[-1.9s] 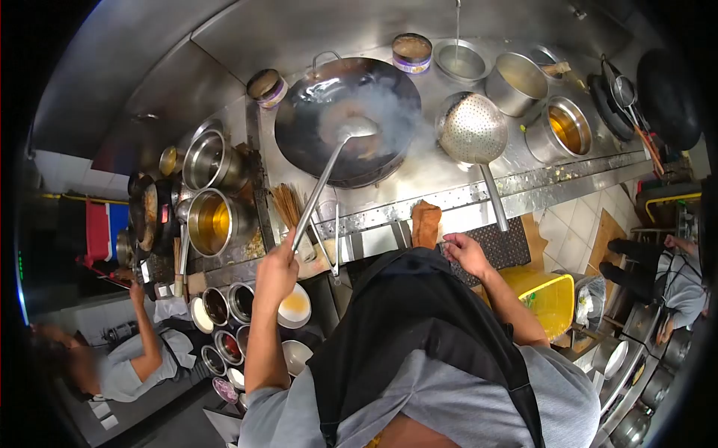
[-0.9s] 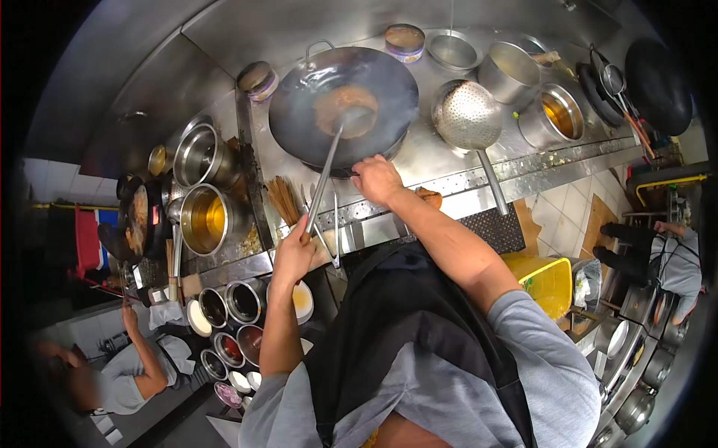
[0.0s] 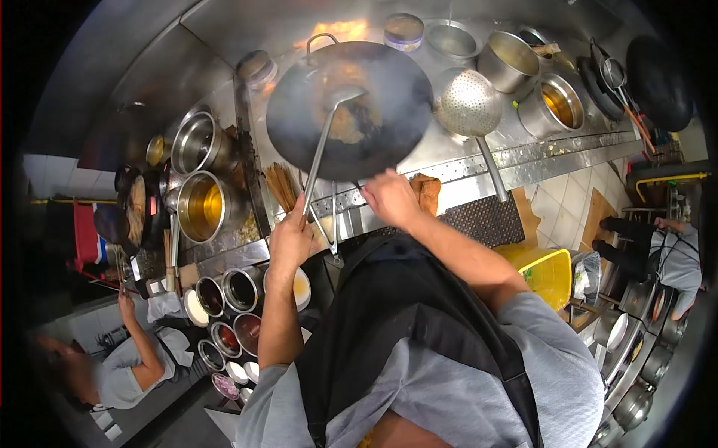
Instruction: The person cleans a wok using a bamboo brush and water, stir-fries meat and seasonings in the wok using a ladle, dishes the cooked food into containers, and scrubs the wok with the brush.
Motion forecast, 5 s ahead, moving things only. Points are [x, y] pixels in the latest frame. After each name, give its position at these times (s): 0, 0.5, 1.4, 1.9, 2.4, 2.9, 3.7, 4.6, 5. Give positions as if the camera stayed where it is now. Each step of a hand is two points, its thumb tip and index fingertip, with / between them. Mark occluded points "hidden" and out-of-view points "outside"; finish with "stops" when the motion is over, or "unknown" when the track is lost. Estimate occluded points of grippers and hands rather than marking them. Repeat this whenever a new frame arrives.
large black wok: [349, 111] [342, 102] [342, 95] stops
long steel ladle with wooden grip: [321, 146] [298, 129] [376, 83] [485, 56] [495, 61] [479, 61] [375, 188] [302, 337] [299, 337]
left hand: [302, 226]/[299, 196] [303, 183]/[291, 161] [398, 170]/[397, 153] [370, 224]/[368, 216] [397, 232]/[395, 226] [408, 227]/[405, 220] [395, 263]/[384, 238] [342, 382]/[317, 373] [340, 382]/[315, 372]
right hand: [366, 192]/[372, 191] [353, 164]/[359, 164] [396, 192]/[385, 186] [497, 79]/[498, 78] [506, 90]/[506, 93] [487, 81]/[488, 86] [384, 295]/[372, 287] [304, 287]/[306, 290] [303, 287]/[305, 290]

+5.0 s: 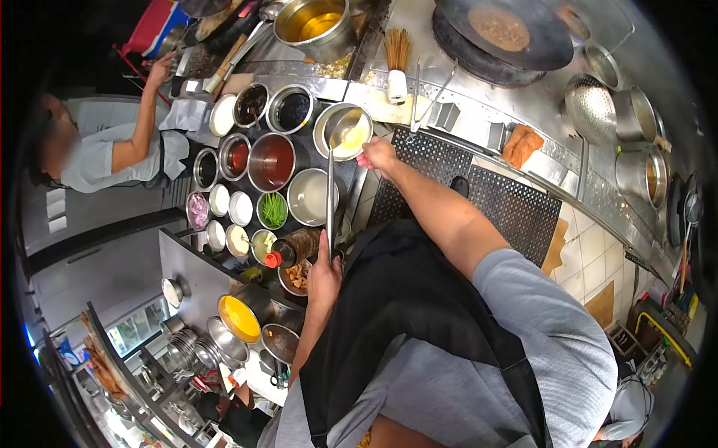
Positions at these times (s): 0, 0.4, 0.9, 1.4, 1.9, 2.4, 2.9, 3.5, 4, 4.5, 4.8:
large black wok: [503, 25] [503, 25] [503, 25] [503, 25] [503, 25] [503, 25] [503, 24] [507, 45] [501, 26] [509, 33] [506, 49]
long steel ladle with wooden grip: [331, 179] [329, 187] [325, 184] [343, 128] [504, 35] [507, 30] [496, 25] [486, 20] [494, 25] [479, 30] [490, 21]
orange cloth: [522, 146] [522, 146] [522, 146] [522, 146] [520, 144] [561, 122] [508, 77] [510, 121] [510, 81] [518, 84] [512, 127]
left hand: [337, 258]/[320, 228] [334, 259]/[321, 231] [329, 248]/[319, 222] [328, 215]/[321, 178] [474, 64]/[478, 40] [483, 60]/[480, 39] [450, 54]/[462, 33] [437, 56]/[447, 30] [458, 44]/[467, 27] [413, 43]/[432, 23] [442, 57]/[450, 33]
right hand: [363, 141]/[360, 146] [363, 140]/[361, 145] [365, 141]/[364, 147] [453, 155]/[453, 159] [522, 143]/[535, 143] [578, 114]/[556, 104] [511, 62]/[503, 65] [518, 102]/[505, 96] [515, 67]/[502, 65] [524, 70]/[518, 70] [516, 110]/[505, 106]

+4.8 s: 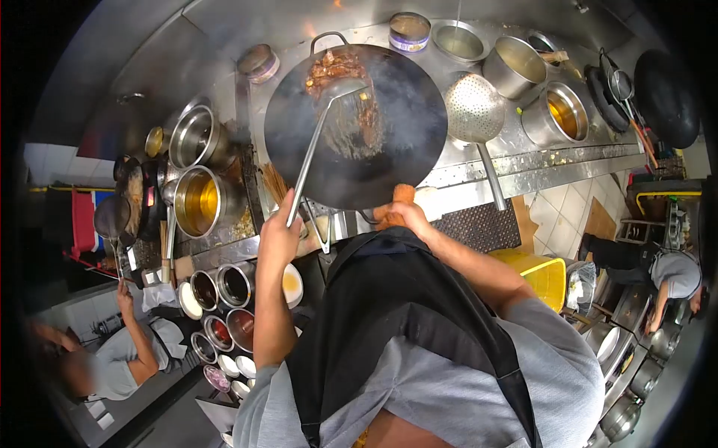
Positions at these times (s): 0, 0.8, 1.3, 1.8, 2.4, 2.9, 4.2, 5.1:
large black wok: [356, 125] [342, 95] [347, 107] [347, 94] [347, 94] [347, 94] [342, 93] [345, 104]
long steel ladle with wooden grip: [313, 143] [325, 118] [322, 148] [486, 79] [524, 77] [478, 58] [319, 126] [303, 163]
orange cloth: [396, 206] [374, 155] [375, 180] [445, 212] [509, 246] [494, 226] [369, 154] [375, 166]
left hand: [296, 218]/[289, 188] [316, 178]/[308, 154] [295, 221]/[292, 191] [463, 142]/[463, 111] [515, 94]/[513, 85] [457, 87]/[457, 74] [291, 188]/[293, 162] [266, 248]/[263, 212]
right hand: [389, 195]/[380, 193] [369, 143]/[364, 147] [372, 170]/[366, 171] [372, 158]/[362, 161] [517, 233]/[505, 233] [498, 213]/[487, 215] [364, 140]/[358, 147] [374, 152]/[365, 155]

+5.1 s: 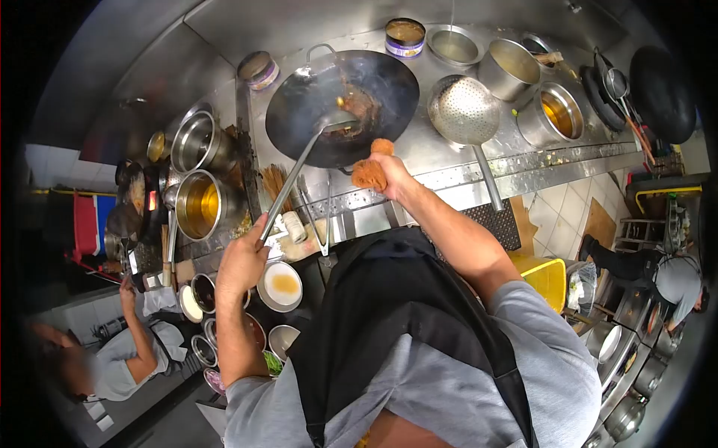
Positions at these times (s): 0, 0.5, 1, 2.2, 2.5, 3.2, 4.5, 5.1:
large black wok: [342, 109] [340, 102] [343, 106] [343, 112] [350, 125] [361, 121] [373, 137] [386, 129]
long steel ladle with wooden grip: [301, 165] [312, 148] [310, 149] [319, 161] [304, 158] [361, 157] [350, 167] [345, 204]
orange cloth: [371, 168] [371, 158] [375, 160] [372, 174] [391, 195] [401, 195] [411, 216] [440, 207]
left hand: [265, 247]/[263, 212] [288, 206]/[288, 179] [275, 220]/[278, 188] [289, 242]/[287, 209] [277, 253]/[269, 220] [340, 204]/[354, 192] [317, 230]/[338, 205] [360, 272]/[349, 245]
right hand: [371, 154]/[362, 157] [366, 146]/[358, 151] [369, 149]/[362, 152] [370, 167]/[363, 171] [388, 186]/[379, 187] [398, 187]/[396, 181] [408, 206]/[406, 199] [432, 195]/[420, 201]

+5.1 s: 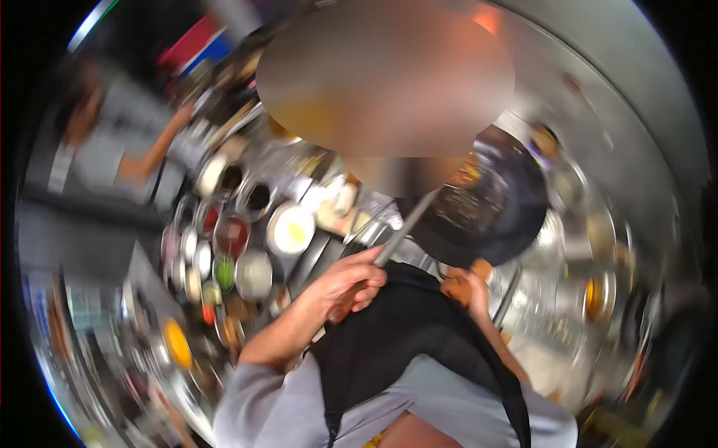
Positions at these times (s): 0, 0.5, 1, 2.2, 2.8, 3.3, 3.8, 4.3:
large black wok: [477, 198] [468, 192] [464, 184] [467, 186] [467, 182] [468, 178] [467, 163] [462, 149]
long steel ladle with wooden grip: [415, 216] [387, 390] outside outside outside outside outside [359, 209]
orange cloth: [463, 284] [493, 293] [490, 275] [496, 276] [496, 271] [497, 262] [501, 227] [467, 213]
left hand: [380, 270]/[387, 247] [419, 431]/[398, 400] outside outside outside outside outside [397, 331]/[368, 304]
right hand: [467, 271]/[454, 268] [494, 276]/[480, 277] [492, 260]/[479, 263] [499, 257]/[484, 260] [500, 252]/[484, 256] [502, 243]/[486, 246] [500, 210]/[489, 211] [470, 198]/[461, 199]

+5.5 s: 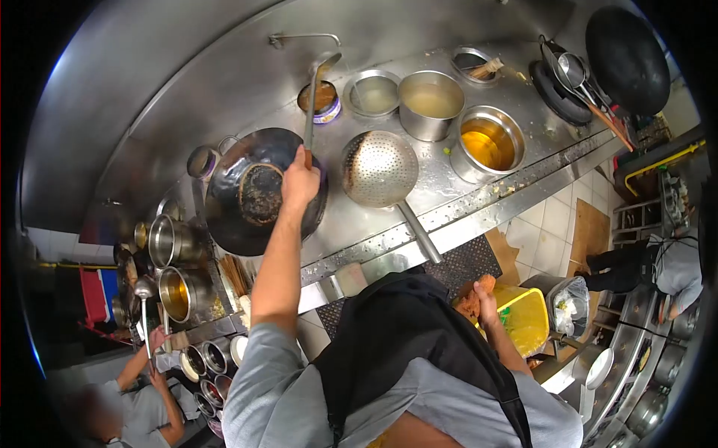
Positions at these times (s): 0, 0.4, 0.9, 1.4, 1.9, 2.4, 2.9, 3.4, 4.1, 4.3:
large black wok: [265, 192] [265, 192] [265, 192] [265, 192] [265, 192] [265, 192] [265, 192] [265, 192] [245, 207] [242, 213]
long steel ladle with wooden grip: [311, 112] [387, 113] [318, 152] [244, 283] [224, 253] [373, 121] [385, 116] [265, 217] [219, 263] [235, 227]
orange cloth: [473, 298] [503, 319] [465, 304] [342, 284] [337, 289] stops
left hand: [310, 164]/[300, 144] [393, 122]/[391, 122] [314, 180]/[318, 178] [242, 328]/[244, 317] [252, 303]/[233, 283] [389, 152]/[387, 145] [378, 129]/[377, 132] [263, 257]/[268, 252] [240, 323]/[226, 301] [264, 298]/[245, 272]
right hand: [477, 282]/[474, 281] [508, 303]/[503, 303] [467, 289]/[464, 284] [340, 284]/[344, 266] [373, 285]/[387, 268] [496, 329]/[501, 330] [489, 331]/[496, 329] [341, 267]/[338, 259] [273, 264]/[268, 260] [346, 287]/[341, 279]

